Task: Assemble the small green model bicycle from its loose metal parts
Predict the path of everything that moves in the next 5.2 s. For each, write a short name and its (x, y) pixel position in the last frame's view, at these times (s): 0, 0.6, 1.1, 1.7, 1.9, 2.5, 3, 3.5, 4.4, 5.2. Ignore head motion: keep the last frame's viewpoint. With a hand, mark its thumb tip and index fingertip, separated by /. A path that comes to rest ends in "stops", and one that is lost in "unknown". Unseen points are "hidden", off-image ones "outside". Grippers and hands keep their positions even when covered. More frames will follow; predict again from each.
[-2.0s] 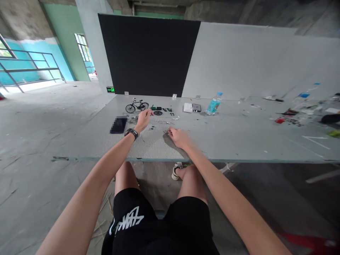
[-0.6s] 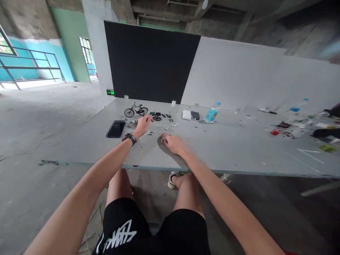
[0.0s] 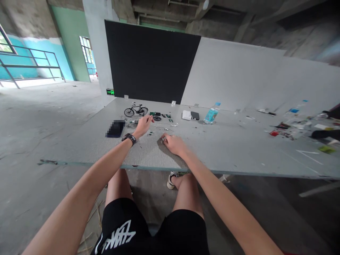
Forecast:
green model bicycle fork: (151, 119) (157, 124) (158, 128) (159, 129) (159, 128) (158, 128) (158, 128) (159, 128) (160, 128) (163, 129)
small black screwdriver: hidden (168, 123) (172, 129) (173, 130) (172, 131) (174, 131) (174, 131) (176, 130) stops
left hand: (152, 116)/(152, 123) (156, 121)/(152, 128) (157, 126)/(153, 132) (158, 127)/(153, 132) (158, 127)/(154, 132) (158, 127)/(154, 132) (158, 127)/(153, 132) (158, 127)/(153, 132) (159, 127)/(155, 133) (163, 127)/(158, 134)
right hand: (165, 140)/(163, 138) (167, 124)/(163, 124) (165, 128)/(161, 128) (164, 130)/(163, 130) (164, 130)/(166, 131) (163, 129)/(164, 132) (164, 131)/(165, 132) (165, 129)/(167, 132) (168, 126)/(167, 132) (171, 124)/(171, 131)

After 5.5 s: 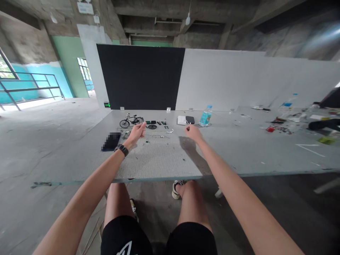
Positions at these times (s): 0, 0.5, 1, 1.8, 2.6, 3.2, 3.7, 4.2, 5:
small black screwdriver: (188, 123) (187, 136) stops
left hand: (146, 122)/(143, 131) (139, 119)/(143, 131) (139, 119)/(143, 124) (148, 125)/(148, 126) (150, 127)/(147, 126) (148, 126)/(145, 125) (146, 124)/(143, 124) (146, 124)/(144, 124) (149, 127)/(146, 126)
right hand: (184, 129)/(184, 131) (166, 129)/(166, 128) (151, 129)/(151, 128) (153, 125)/(154, 124) (152, 127)/(152, 126) (155, 124)/(155, 124) (160, 122)/(159, 121) (158, 123)/(160, 123) (154, 127)/(156, 125)

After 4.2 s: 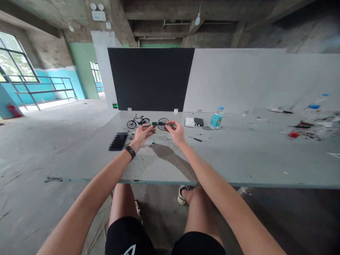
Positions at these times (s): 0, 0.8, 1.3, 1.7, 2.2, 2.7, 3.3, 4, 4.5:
black spoked model wheel: (164, 124) (161, 130) (157, 128) (153, 125) stops
right hand: (165, 124)/(167, 124) (161, 128)/(163, 127) (169, 122)/(168, 122) (168, 135)/(168, 136) (147, 147)/(148, 145) (148, 146)/(149, 147) (176, 136)/(174, 137) (177, 140)/(175, 142) (178, 140)/(176, 142)

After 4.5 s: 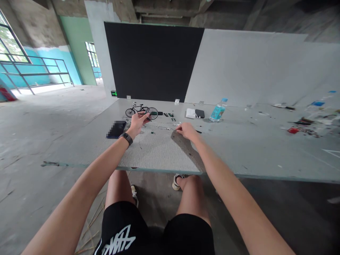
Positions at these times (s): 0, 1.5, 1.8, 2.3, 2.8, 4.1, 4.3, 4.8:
green model bicycle fork: (147, 115) (148, 116) (148, 116) (148, 116) (148, 116) (160, 121) stops
black spoked model wheel: (152, 113) (153, 115) (154, 115) (153, 115) (154, 115) (165, 120) stops
left hand: (149, 113)/(146, 113) (151, 115)/(147, 114) (151, 115)/(147, 114) (151, 115)/(148, 114) (151, 115)/(148, 114) (162, 123)/(161, 120) (162, 122)/(160, 119) (164, 124)/(163, 120)
right hand: (178, 131)/(176, 133) (180, 131)/(178, 131) (181, 131)/(178, 131) (180, 131)/(179, 132) (179, 126)/(177, 125) (165, 123)/(166, 125) stops

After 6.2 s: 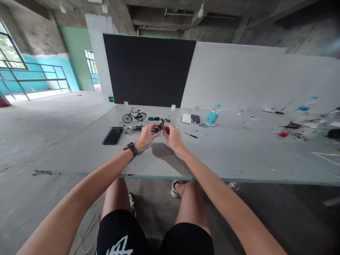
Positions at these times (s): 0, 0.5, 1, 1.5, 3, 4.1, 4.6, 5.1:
green model bicycle fork: (157, 129) (157, 128) (157, 128) (158, 129) (152, 125) (140, 121) (147, 125) (148, 126)
black spoked model wheel: (160, 126) (160, 126) (160, 126) (162, 127) (156, 125) (145, 120) (150, 123) (152, 125)
left hand: (161, 131)/(160, 127) (161, 131)/(159, 128) (160, 131)/(159, 128) (162, 131)/(161, 127) (153, 118)/(158, 127) (143, 118)/(143, 120) (151, 121)/(150, 125) (152, 122)/(152, 126)
right hand: (164, 129)/(162, 130) (164, 129)/(161, 130) (163, 129)/(161, 129) (162, 128)/(166, 125) (160, 127)/(156, 128) (152, 137)/(154, 139) (159, 123)/(157, 124) (157, 125)/(155, 126)

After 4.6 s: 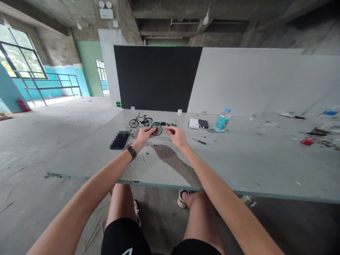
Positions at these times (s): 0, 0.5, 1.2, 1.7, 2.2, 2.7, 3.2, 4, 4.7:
green model bicycle fork: (153, 130) (155, 132) (154, 133) (153, 132) (148, 127) (147, 127) (147, 127) (150, 129) (152, 131)
tiny dark fastener: hidden (141, 160) (141, 160) (141, 160) (129, 163) (170, 137) hidden hidden hidden
left hand: (157, 127)/(156, 131) (159, 128)/(158, 132) (158, 129)/(157, 131) (157, 128)/(154, 130) (152, 124)/(150, 125) (152, 124)/(150, 126) (152, 124)/(149, 126) (155, 127)/(152, 129) (158, 129)/(156, 132)
right hand: (166, 129)/(164, 130) (163, 131)/(162, 132) (161, 133)/(160, 133) (159, 133)/(159, 130) (129, 165)/(129, 165) (169, 135)/(169, 138) (159, 136)/(160, 136) (160, 125)/(161, 128) (155, 128)/(158, 131)

